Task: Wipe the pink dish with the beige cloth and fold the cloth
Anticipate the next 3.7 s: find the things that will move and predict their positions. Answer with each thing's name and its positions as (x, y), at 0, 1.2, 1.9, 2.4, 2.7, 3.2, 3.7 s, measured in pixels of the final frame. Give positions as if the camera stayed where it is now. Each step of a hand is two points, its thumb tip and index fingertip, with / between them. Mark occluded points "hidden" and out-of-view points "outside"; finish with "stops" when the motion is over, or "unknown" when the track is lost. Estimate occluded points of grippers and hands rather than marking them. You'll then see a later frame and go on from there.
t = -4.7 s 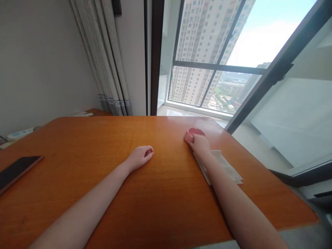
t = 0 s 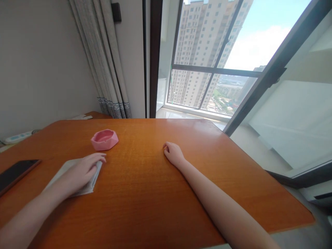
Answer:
pink dish: (104, 140) (104, 140) (104, 140) (104, 140) (104, 140) (106, 139) (130, 135)
right hand: (166, 150)/(163, 149) (160, 153)/(157, 152) (160, 153)/(158, 152) (160, 153)/(157, 152) (161, 153)/(156, 153) (161, 153)/(156, 153) (161, 154)/(156, 151)

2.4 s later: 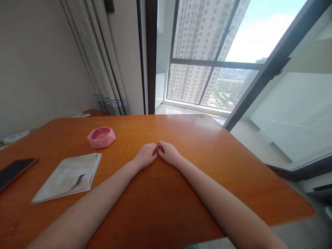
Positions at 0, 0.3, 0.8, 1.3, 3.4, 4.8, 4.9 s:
pink dish: (101, 137) (101, 137) (103, 136) (128, 132) hidden (147, 143) (147, 143)
beige cloth: (70, 176) (70, 176) (70, 176) (70, 176) (137, 157) (155, 150) (154, 150)
left hand: (157, 151)/(158, 153) (146, 146)/(149, 141) (114, 139)/(106, 135) (133, 141)/(130, 139) (131, 150)/(134, 147) (145, 145)/(144, 139) (145, 147)/(144, 140)
right hand: (158, 149)/(156, 148) (159, 149)/(155, 149) (159, 150)/(155, 150) (159, 150)/(155, 147) (162, 137)/(154, 144) (153, 156)/(153, 153) (152, 157)/(153, 154)

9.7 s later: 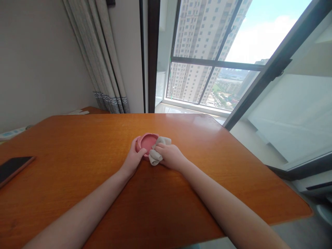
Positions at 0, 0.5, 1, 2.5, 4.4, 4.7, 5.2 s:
left hand: (145, 148)/(142, 137) (145, 149)/(139, 136) (145, 146)/(134, 133) (142, 147)/(139, 135) unknown
right hand: (155, 160)/(155, 154) (154, 158)/(154, 155) (155, 153)/(153, 153) (157, 157)/(154, 153) (153, 159)/(147, 150) (153, 157)/(148, 150) (154, 157)/(148, 147)

